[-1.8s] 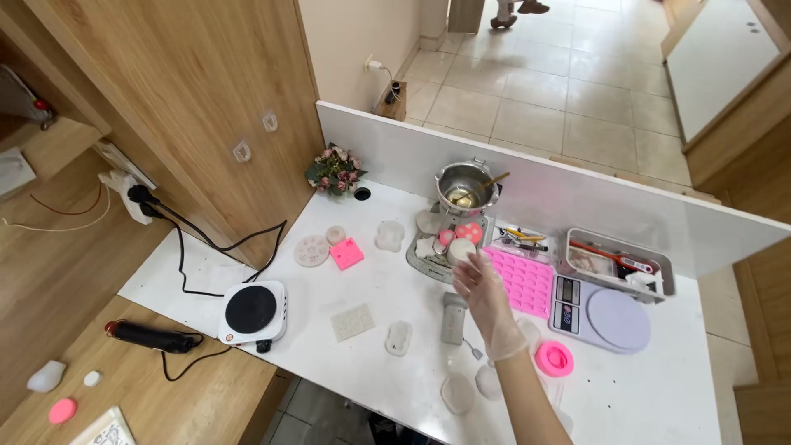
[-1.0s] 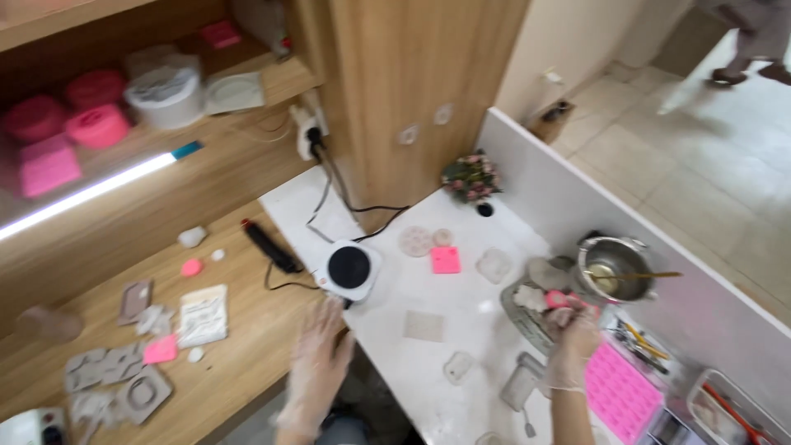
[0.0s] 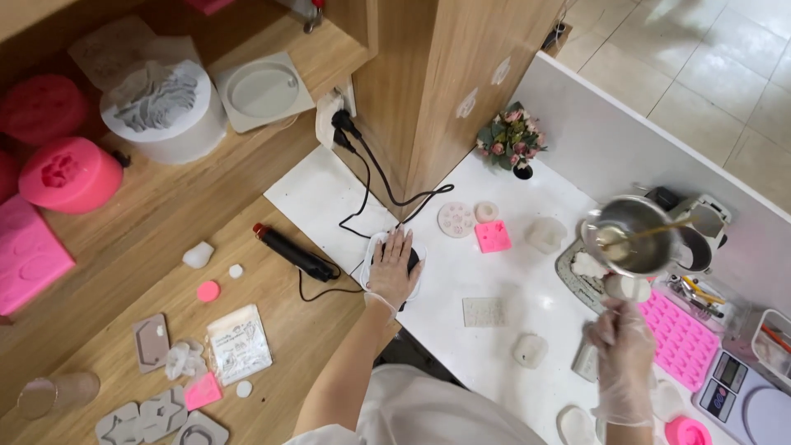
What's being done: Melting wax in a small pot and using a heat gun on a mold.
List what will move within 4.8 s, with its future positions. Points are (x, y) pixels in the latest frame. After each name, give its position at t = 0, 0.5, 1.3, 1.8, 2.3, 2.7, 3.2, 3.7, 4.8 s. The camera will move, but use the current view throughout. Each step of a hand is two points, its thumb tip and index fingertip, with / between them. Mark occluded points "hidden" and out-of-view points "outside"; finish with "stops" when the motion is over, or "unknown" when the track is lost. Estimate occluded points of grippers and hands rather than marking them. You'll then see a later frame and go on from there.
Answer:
small steel melting pot with wire handle: (632, 236) (460, 260) (406, 265) stops
long gold stirring spoon: (646, 232) (467, 250) (414, 261) (414, 261) (407, 259) (415, 260) (418, 253) (415, 262) (413, 266)
left hand: (421, 263)/(406, 232) (399, 267)/(385, 239) (395, 319)/(399, 341) (397, 317)/(400, 313) (391, 309)/(382, 293) (391, 311)/(383, 287) stops
right hand: (625, 299)/(604, 301) (482, 316)/(459, 326) (410, 318)/(393, 332) (443, 264)/(462, 257) (419, 251)/(418, 252) (428, 251)/(421, 260) (427, 245)/(424, 253) (416, 254)/(420, 261) (416, 257)/(416, 261)

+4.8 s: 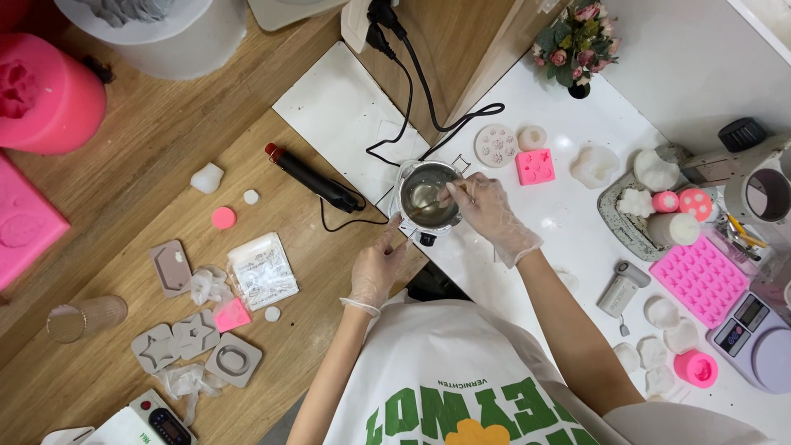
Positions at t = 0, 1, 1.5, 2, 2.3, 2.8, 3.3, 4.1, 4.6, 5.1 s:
long gold stirring spoon: (442, 198) (442, 198) (447, 195) (445, 196) (449, 198) (450, 190) (459, 188) (445, 195) (442, 211) (437, 215)
black heat gun with red nozzle: (311, 178) (311, 178) (311, 178) (311, 178) (311, 178) (311, 178) (311, 178) (308, 175) (288, 200) (363, 193)
left hand: (409, 249)/(401, 221) (411, 248)/(401, 221) (410, 249)/(401, 222) (411, 248)/(402, 221) (410, 250)/(402, 221) (408, 250)/(402, 220) (389, 229)/(376, 227) (330, 167)/(306, 183) (317, 214)/(300, 206) (346, 221)/(334, 179)
right hand: (444, 186)/(443, 191) (449, 186)/(447, 193) (446, 188)/(445, 194) (447, 186)/(445, 193) (453, 185)/(451, 190) (454, 184)/(455, 187) (478, 178)/(473, 173) (468, 197)/(469, 196) (476, 217)/(479, 214) (448, 204)/(456, 171)

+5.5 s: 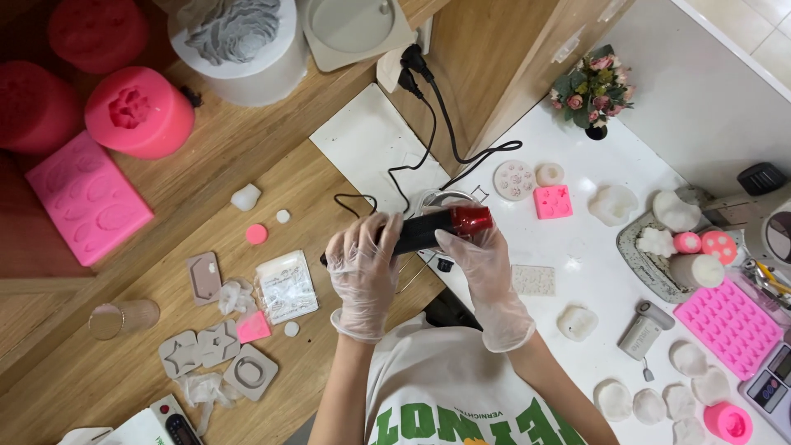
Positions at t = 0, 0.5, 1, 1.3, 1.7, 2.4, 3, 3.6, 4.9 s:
long gold stirring spoon: (463, 239) (463, 239) (463, 239) (463, 239) (478, 241) (509, 235) (525, 239) (528, 239) (535, 228)
black heat gun with red nozzle: (412, 234) (414, 258) (406, 251) (351, 243) (421, 209) (448, 201) (454, 191) (457, 187) (452, 194)
left hand: (395, 252)/(400, 213) (357, 237)/(374, 221) (321, 214)/(353, 202) (289, 222)/(317, 213) (419, 181)/(415, 180) (463, 178)/(451, 179) (449, 165)/(446, 165) (446, 162)/(448, 162) (439, 164)/(442, 169)
right hand: (428, 236)/(445, 203) (417, 292)/(434, 268) (422, 293)/(449, 246) (484, 259)/(518, 246) (484, 242)/(486, 237) (504, 244)/(494, 235) (514, 252)/(501, 244) (519, 254)/(504, 245) (533, 244)/(516, 238)

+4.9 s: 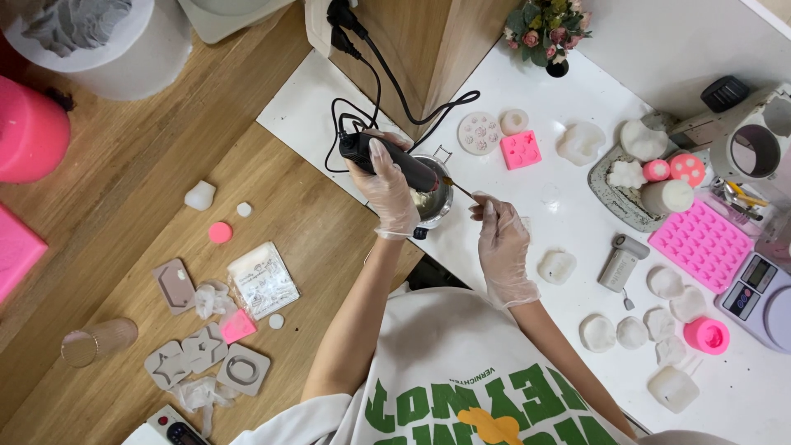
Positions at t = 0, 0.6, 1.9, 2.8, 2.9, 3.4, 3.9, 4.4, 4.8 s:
black heat gun with red nozzle: (391, 163) (395, 167) (403, 155) (416, 132) (417, 133) (422, 130) (420, 130) (420, 140) (417, 137)
left hand: (369, 133)/(375, 137) (375, 135)/(381, 135) (407, 116)/(405, 126) (447, 109)/(440, 95) (449, 110)/(441, 93) (454, 108)/(443, 80) (449, 111)/(436, 86) (443, 121)/(437, 112) (433, 120)/(426, 113)
right hand: (489, 201)/(472, 197) (484, 198)/(469, 195) (485, 203)/(470, 199) (485, 211)/(476, 201) (485, 211)/(476, 201) (482, 212)/(475, 202) (474, 216)/(466, 206) stops

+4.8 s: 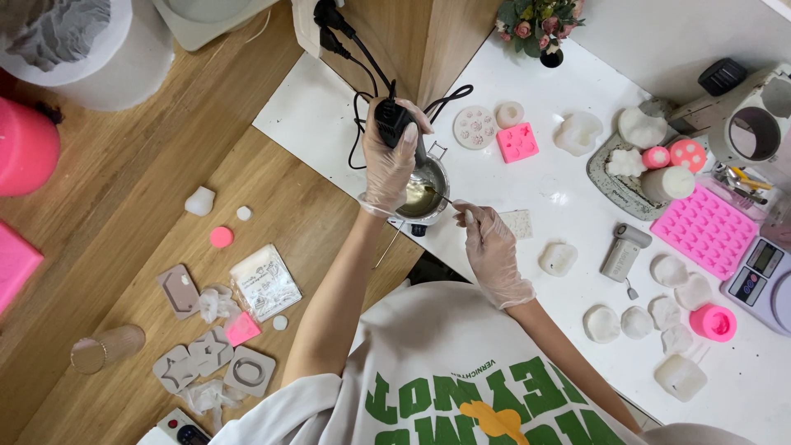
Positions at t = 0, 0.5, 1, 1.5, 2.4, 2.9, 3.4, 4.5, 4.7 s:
black heat gun with red nozzle: (403, 133) (395, 133) (392, 126) (407, 122) (412, 120) (406, 119) (410, 122) (353, 172) (360, 172)
left hand: (417, 116)/(411, 110) (400, 112)/(400, 109) (396, 103)/(396, 103) (415, 97)/(414, 99) (425, 99)/(418, 91) (425, 101)/(413, 94) (430, 108)/(418, 96) (300, 168)/(305, 166) (308, 164)/(315, 162)
right hand: (467, 211)/(453, 204) (466, 211)/(452, 204) (467, 211)/(453, 204) (468, 211)/(454, 205) (465, 214)/(457, 204) (466, 215)/(457, 205) (466, 215)/(458, 204) (479, 205)/(463, 201) (486, 200)/(469, 198)

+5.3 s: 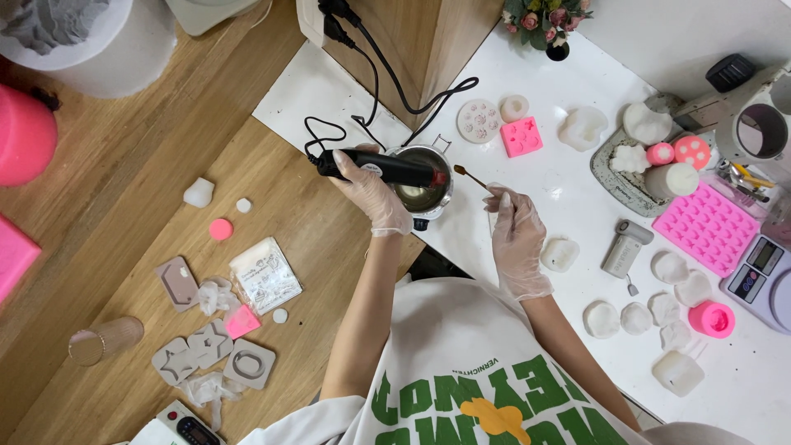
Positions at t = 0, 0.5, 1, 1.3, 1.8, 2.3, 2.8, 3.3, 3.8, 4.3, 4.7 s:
black heat gun with red nozzle: (383, 169) (398, 166) (410, 155) (413, 162) (421, 168) (419, 167) (418, 164) (419, 167) (416, 166) (407, 166) (400, 167)
left hand: (333, 150)/(340, 151) (369, 141)/(371, 138) (391, 131)/(394, 132) (400, 137)/(401, 137) (423, 138)/(420, 140) (421, 137)/(421, 146) (419, 131)/(419, 143) (422, 138)/(421, 144) (426, 137)/(426, 147) (418, 135)/(416, 144) (411, 138)/(411, 146)

